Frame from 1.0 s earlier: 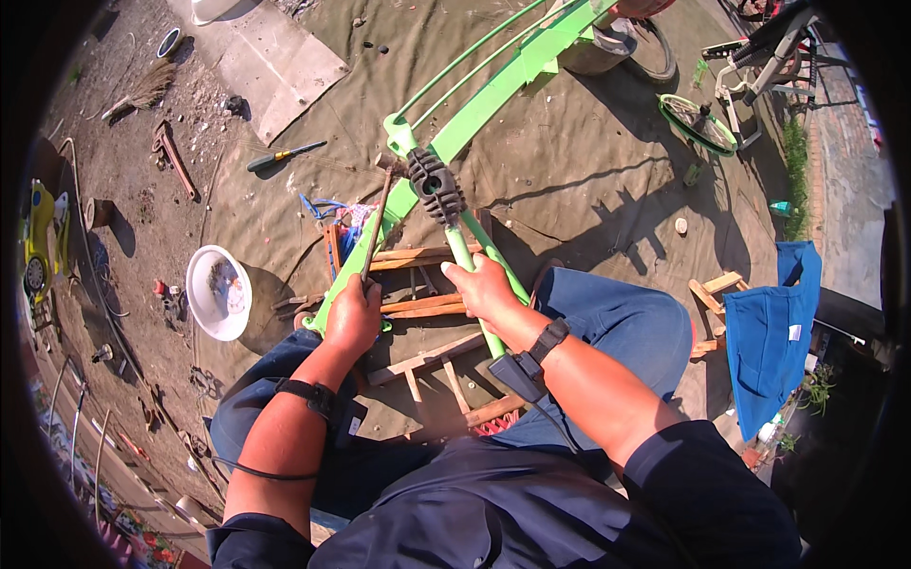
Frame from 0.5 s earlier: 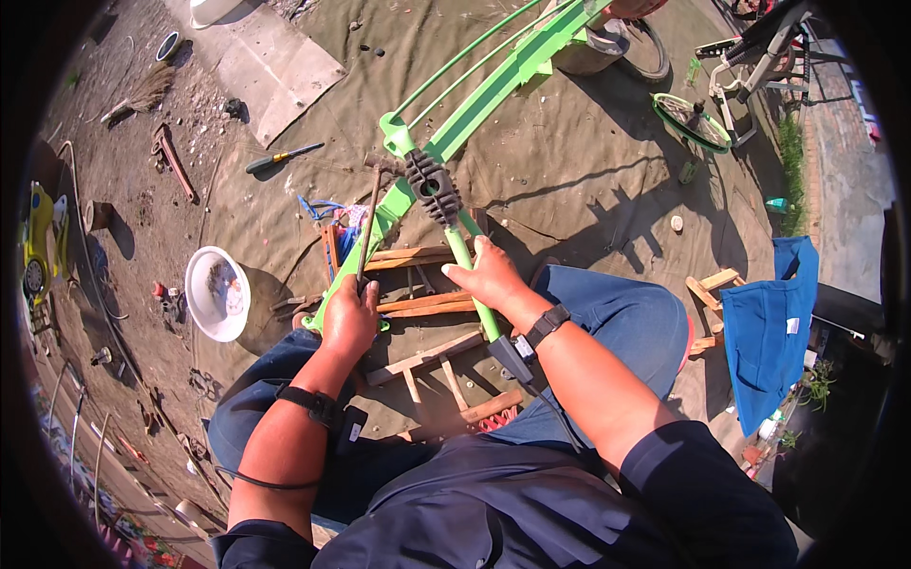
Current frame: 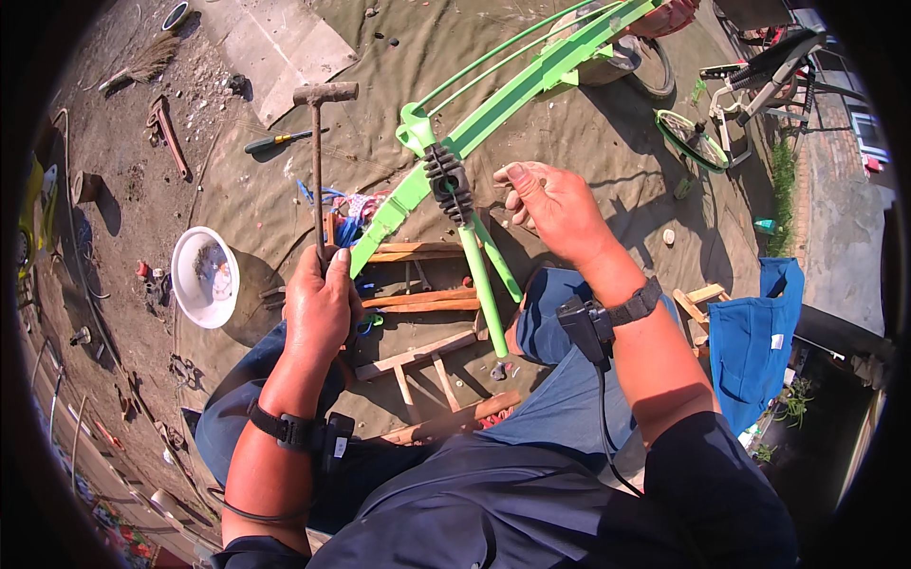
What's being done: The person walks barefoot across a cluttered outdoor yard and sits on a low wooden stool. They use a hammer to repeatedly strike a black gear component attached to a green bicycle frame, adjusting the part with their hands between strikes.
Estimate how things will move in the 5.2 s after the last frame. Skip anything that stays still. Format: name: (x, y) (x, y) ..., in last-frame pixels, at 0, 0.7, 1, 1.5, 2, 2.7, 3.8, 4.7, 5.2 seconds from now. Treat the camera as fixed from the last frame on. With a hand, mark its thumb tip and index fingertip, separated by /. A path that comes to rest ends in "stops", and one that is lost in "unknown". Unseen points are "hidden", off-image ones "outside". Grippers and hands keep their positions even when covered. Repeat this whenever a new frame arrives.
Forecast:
rusty metal hammer: (317, 171) (320, 169) (327, 170) (351, 166) (403, 225) (360, 213) (413, 226) (397, 209) (397, 206)
left hand: (344, 251)/(345, 265) (345, 252)/(347, 263) (349, 253)/(350, 265) (360, 268)/(357, 275) (370, 329)/(363, 319) (346, 320)/(343, 318) (375, 319)/(368, 315) (359, 315)/(348, 310) (360, 312)/(352, 307)
right hand: (512, 169)/(500, 181) (468, 179)/(470, 179) (464, 179)/(464, 177) (456, 178)/(456, 179) (440, 181)/(451, 178) (446, 170)/(451, 171) (458, 172)/(453, 170) (444, 175)/(446, 174) (440, 176)/(446, 177)

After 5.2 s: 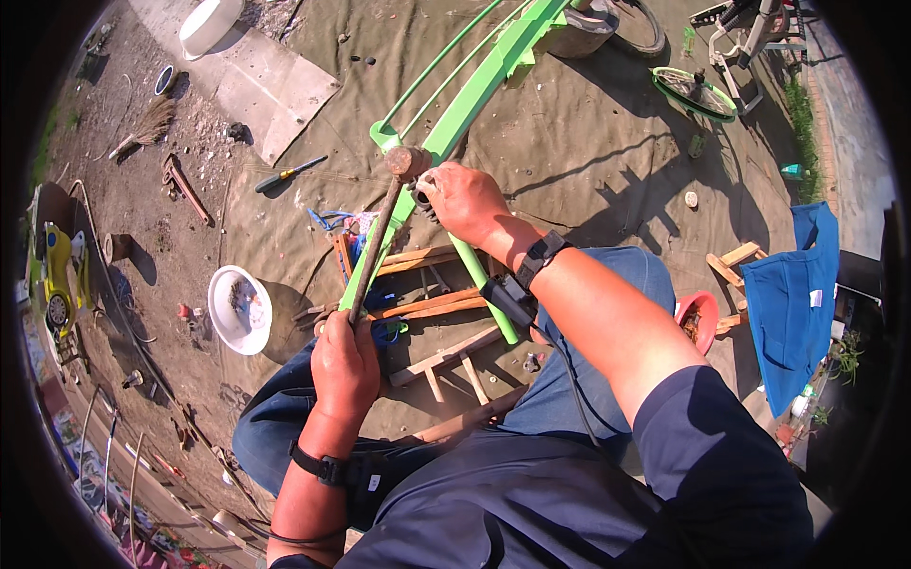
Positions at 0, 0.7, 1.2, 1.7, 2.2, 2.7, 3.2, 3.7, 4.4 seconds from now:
rusty metal hammer: (383, 223) (366, 222) (388, 232) (388, 232) (390, 233) (384, 230) (361, 218) (348, 213) (350, 224)
left hand: (364, 325)/(355, 321) (360, 322)/(352, 320) (372, 329)/(364, 325) (373, 328)/(366, 326) (375, 327)/(367, 327) (370, 327)/(363, 325) (362, 317)/(358, 317) (365, 304)/(364, 310) (374, 300)/(376, 307)
right hand: (422, 187)/(430, 185) (441, 173)/(442, 177) (439, 191)/(436, 185) (436, 190)/(437, 183) (436, 191)/(436, 185) (435, 191)/(436, 187) (466, 147)/(469, 155) (462, 204)/(451, 224) (461, 202)/(450, 225)

